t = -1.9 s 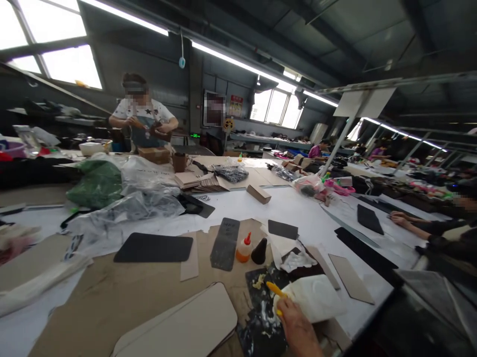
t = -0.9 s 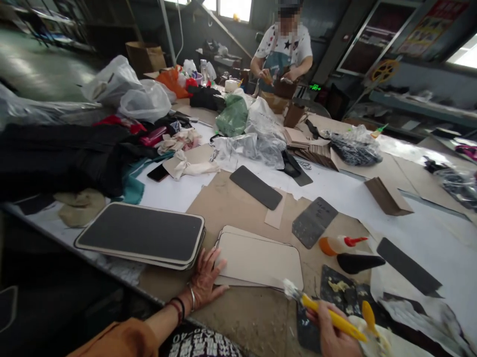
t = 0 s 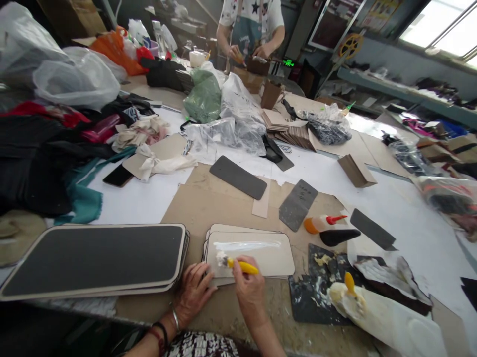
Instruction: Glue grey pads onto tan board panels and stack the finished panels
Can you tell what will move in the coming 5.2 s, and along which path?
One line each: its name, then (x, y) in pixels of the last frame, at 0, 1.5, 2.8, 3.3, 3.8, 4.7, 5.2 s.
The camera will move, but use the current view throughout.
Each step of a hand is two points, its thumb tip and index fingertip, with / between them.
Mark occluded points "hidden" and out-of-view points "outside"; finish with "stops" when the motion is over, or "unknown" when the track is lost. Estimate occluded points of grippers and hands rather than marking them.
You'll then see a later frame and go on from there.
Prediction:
yellow-handled glue brush: (238, 265) (283, 275) (235, 230) (266, 188) (263, 187) (335, 301) (311, 267)
grey pad: (238, 178) (238, 178) (238, 178) (238, 178) (241, 180) (262, 288) (256, 263)
right hand: (246, 263)/(244, 262) (281, 274)/(280, 272) (236, 226)/(236, 231) (262, 189)/(265, 195) (258, 189)/(261, 191) (316, 304)/(317, 298) (298, 266)/(300, 269)

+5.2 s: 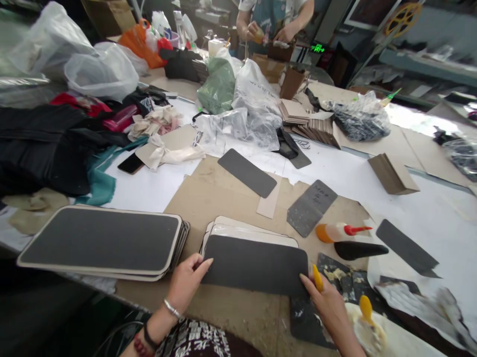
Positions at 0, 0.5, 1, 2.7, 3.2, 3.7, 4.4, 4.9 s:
yellow-handled glue brush: (318, 281) (305, 264) (304, 262) hidden (307, 282) (330, 293) (289, 264) hidden
tan board panel: (253, 236) (253, 236) (253, 236) (246, 251) (250, 249) (252, 257) (211, 264) (104, 251)
grey pad: (255, 265) (254, 253) (256, 252) (247, 252) (250, 249) (251, 255) (211, 263) (126, 246)
left hand: (212, 260)/(200, 273) (215, 248)/(208, 259) (215, 246)/(210, 257) (206, 243)/(204, 249) (212, 233)/(208, 241) (200, 237)/(194, 239) (99, 278)/(115, 273) (4, 250)/(32, 255)
right hand: (302, 276)/(305, 279) (297, 262)/(297, 265) (297, 262)/(299, 267) unknown

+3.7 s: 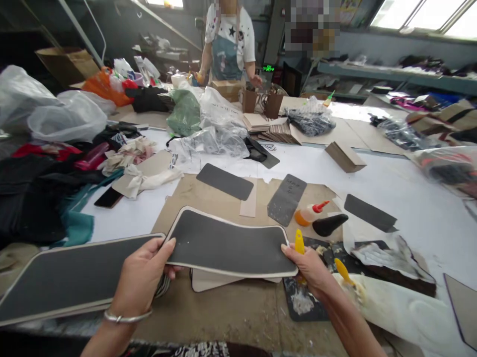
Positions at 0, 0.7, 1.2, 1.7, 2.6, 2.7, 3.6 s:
yellow-handled glue brush: (300, 260) (268, 249) hidden hidden (157, 258) (159, 256) (168, 250)
tan board panel: (231, 247) (179, 277) (6, 300) outside (46, 279) (44, 278) (59, 278)
grey pad: (231, 247) (204, 259) (106, 272) (85, 277) (105, 272) (99, 272) (95, 275)
left hand: (180, 240)/(176, 245) (87, 295)/(103, 293) outside/(8, 303) outside outside outside outside
right hand: (283, 245)/(287, 251) (255, 256)/(256, 251) unknown

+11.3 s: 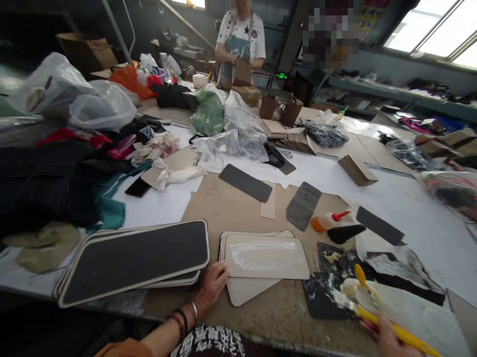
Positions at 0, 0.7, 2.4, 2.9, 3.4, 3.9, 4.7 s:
yellow-handled glue brush: (380, 322) (253, 244) (249, 264) (252, 272) (315, 282) (291, 277) (298, 252)
right hand: (377, 314)/(376, 324) (255, 241)/(253, 243) (249, 264)/(246, 262) (251, 271)/(250, 269) (315, 278)/(313, 278) (294, 280)/(290, 272) (296, 253)/(292, 247)

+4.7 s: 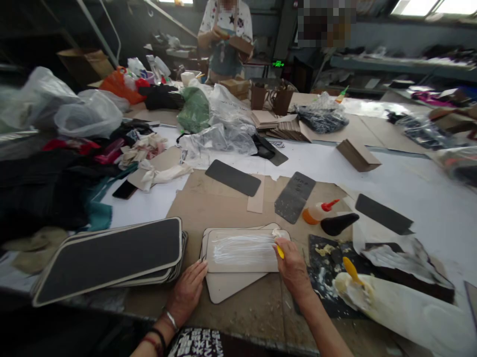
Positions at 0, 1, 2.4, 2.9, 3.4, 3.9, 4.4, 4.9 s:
yellow-handled glue brush: (279, 246) (289, 275) (256, 193) (256, 261) (298, 276) (295, 260) (290, 247) (291, 248)
grey pad: (233, 178) (233, 178) (231, 174) (234, 220) (253, 247) (240, 261) (245, 249) (244, 250)
right hand: (276, 248)/(273, 242) (288, 277)/(285, 271) (251, 189)/(251, 192) (254, 252)/(246, 255) (283, 271)/(281, 276) (289, 261)/(289, 264) (286, 250)/(290, 255) (287, 249)/(289, 254)

